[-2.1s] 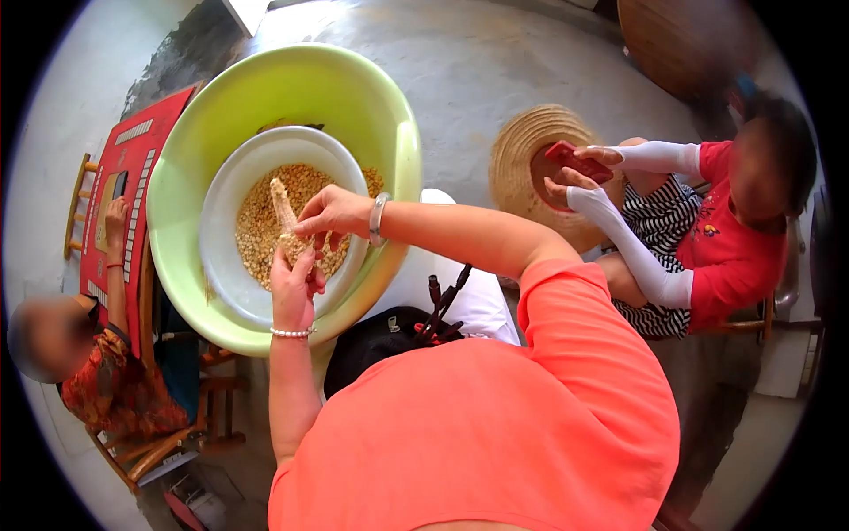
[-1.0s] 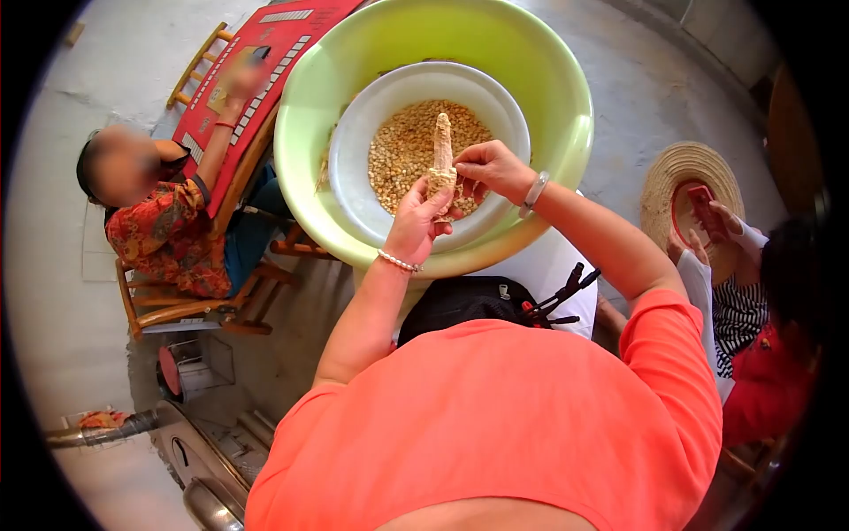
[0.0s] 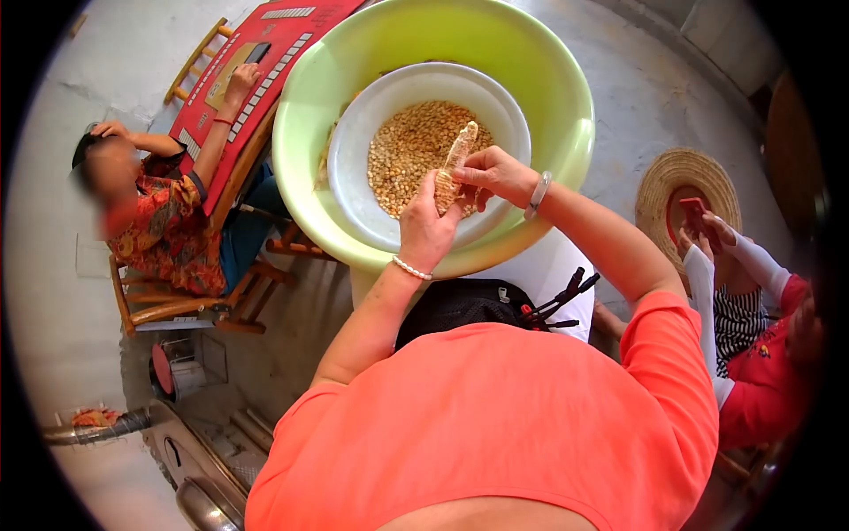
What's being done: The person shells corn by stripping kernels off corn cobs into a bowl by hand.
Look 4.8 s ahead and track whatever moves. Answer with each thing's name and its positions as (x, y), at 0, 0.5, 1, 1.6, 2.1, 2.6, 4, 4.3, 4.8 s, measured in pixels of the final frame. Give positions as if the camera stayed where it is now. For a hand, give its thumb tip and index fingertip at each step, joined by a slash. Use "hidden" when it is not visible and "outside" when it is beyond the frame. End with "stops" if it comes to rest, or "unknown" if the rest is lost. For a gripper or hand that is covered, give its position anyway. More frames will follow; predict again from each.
partly shelled corn cob: (454, 167) (449, 155) (454, 160) (448, 162) (439, 151) (449, 153) (422, 178) (427, 179) (432, 180)
left hand: (463, 202)/(439, 171) (464, 189)/(447, 166) (463, 193)/(446, 166) (464, 193)/(450, 173) (434, 179)/(427, 160) (461, 188)/(437, 165) (432, 186)/(434, 177) (443, 190)/(443, 177) (446, 186)/(445, 174)
right hand: (453, 171)/(460, 189) (458, 158)/(460, 184) (453, 169)/(459, 184) (454, 173)/(466, 191) (452, 172)/(440, 163) (439, 188)/(426, 170) (471, 162)/(461, 143) (462, 201)/(447, 179) (469, 201)/(452, 181)

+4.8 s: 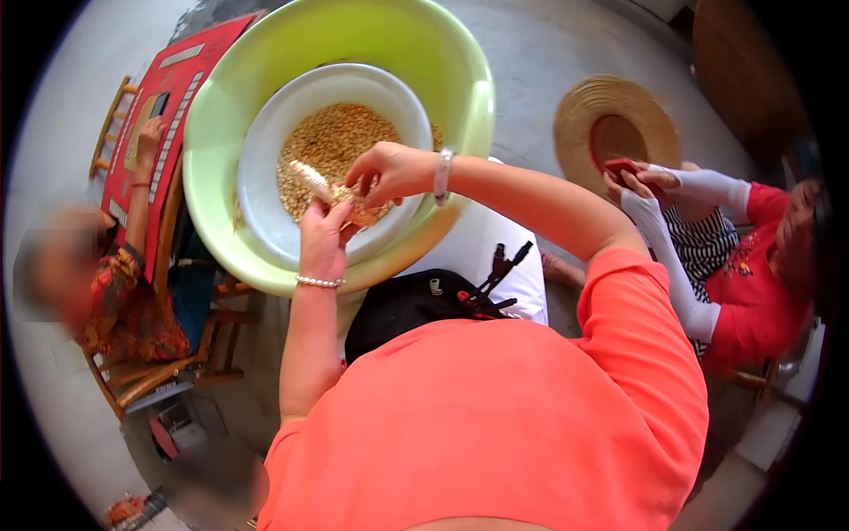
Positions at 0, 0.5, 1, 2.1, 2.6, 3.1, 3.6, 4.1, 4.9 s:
partly shelled corn cob: (330, 194) (337, 187) (345, 193) (340, 198) (322, 195) (306, 192) (324, 180) (286, 196) (299, 195)
left hand: (346, 196)/(344, 183) (337, 188)/(344, 180) (345, 193)/(352, 183) (341, 199)/(349, 190) (341, 202)/(341, 191) (328, 197)/(325, 191) (338, 187)/(335, 182) (310, 208)/(294, 202) (311, 194)/(319, 209)
right hand: (371, 205)/(352, 188) (365, 87)/(362, 53) (379, 172)/(368, 163) (419, 119)/(410, 112) (361, 185)/(338, 146) (343, 202)/(317, 150) outside (301, 235)/(287, 205) (337, 224)/(320, 216)

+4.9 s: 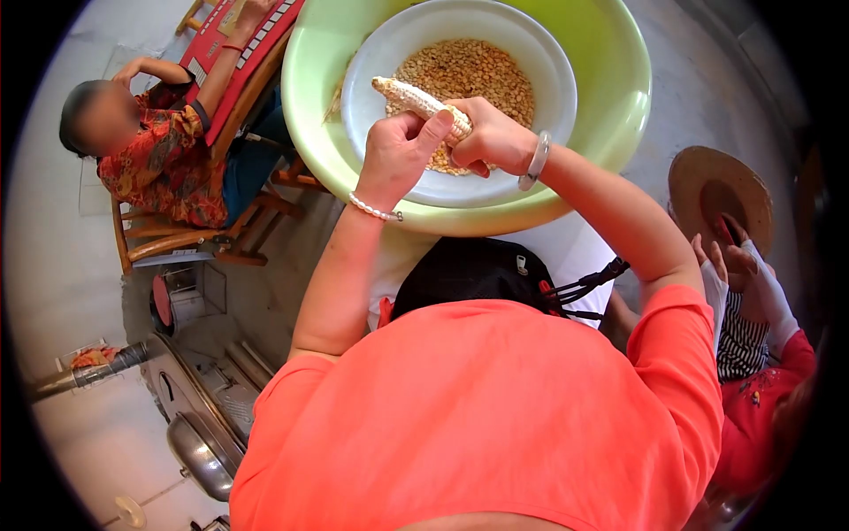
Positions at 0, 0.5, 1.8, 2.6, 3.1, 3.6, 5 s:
partly shelled corn cob: (430, 110) (449, 108) (447, 104) (455, 101) (435, 107) (448, 99) (449, 105)
left hand: (448, 115)/(444, 134) (448, 115)/(449, 140) (450, 116)/(445, 137) (444, 116)/(446, 127) (439, 96)/(436, 110) (445, 112)/(441, 129) (445, 114)/(444, 128)
right hand: (460, 158)/(444, 142) (473, 157)/(454, 145) (467, 154)/(455, 139) (470, 148)/(458, 137) (446, 147)/(436, 129) (461, 148)/(452, 128) (469, 150)/(468, 140)

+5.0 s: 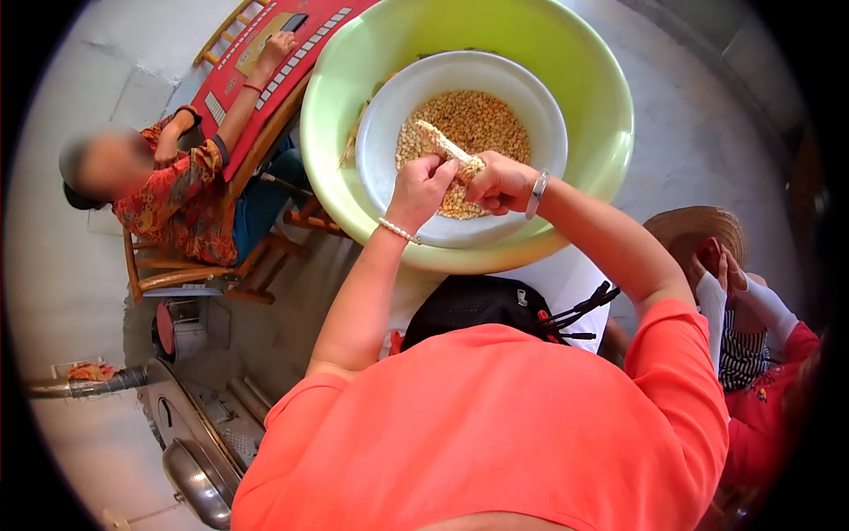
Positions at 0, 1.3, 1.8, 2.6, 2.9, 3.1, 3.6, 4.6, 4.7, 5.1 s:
partly shelled corn cob: (455, 155) (461, 171) (455, 160) (467, 175) (464, 167) (465, 157) (465, 164) (453, 162) (453, 164) (461, 158)
left hand: (451, 163)/(450, 177) (460, 159)/(472, 162) (450, 153)/(465, 153) (460, 166)/(474, 170) (458, 157)/(474, 163) (459, 146)/(475, 154) (457, 152)/(474, 159) (444, 149)/(462, 156) (445, 151)/(463, 158) (454, 147)/(473, 153)
right hand: (472, 195)/(472, 187) (572, 163)/(565, 157) (665, 128)/(660, 111) (643, 165)/(639, 159) (680, 116)/(676, 117) (736, 98)/(737, 101) (670, 166)/(669, 173) (656, 216)/(655, 217) (651, 250)/(650, 249) (617, 415)/(620, 415)

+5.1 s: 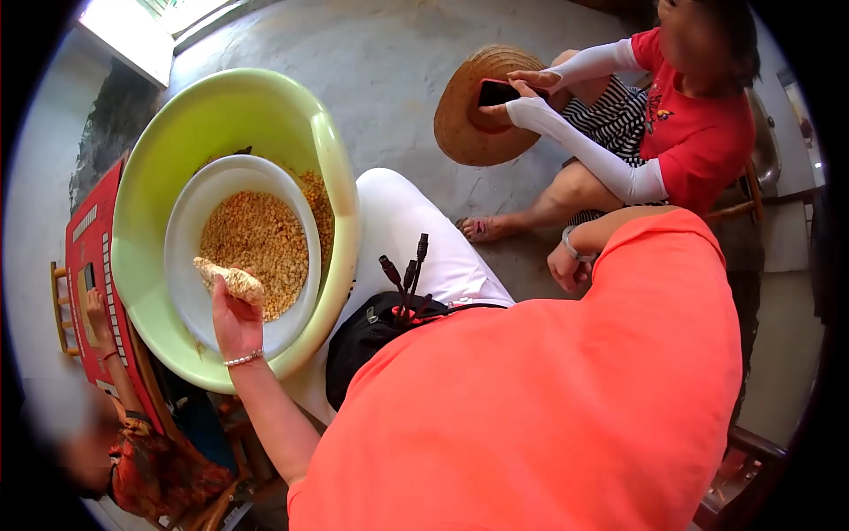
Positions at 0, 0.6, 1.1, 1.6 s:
partly shelled corn cob: (229, 279) (236, 282) (225, 306) (228, 293)
left hand: (217, 279)/(233, 266) (233, 278)/(240, 276) (230, 295)/(239, 298) (232, 293)/(242, 296)
right hand: (563, 280)/(565, 277) (288, 218)/(274, 201) (258, 302)/(246, 289) (254, 293)/(251, 286)

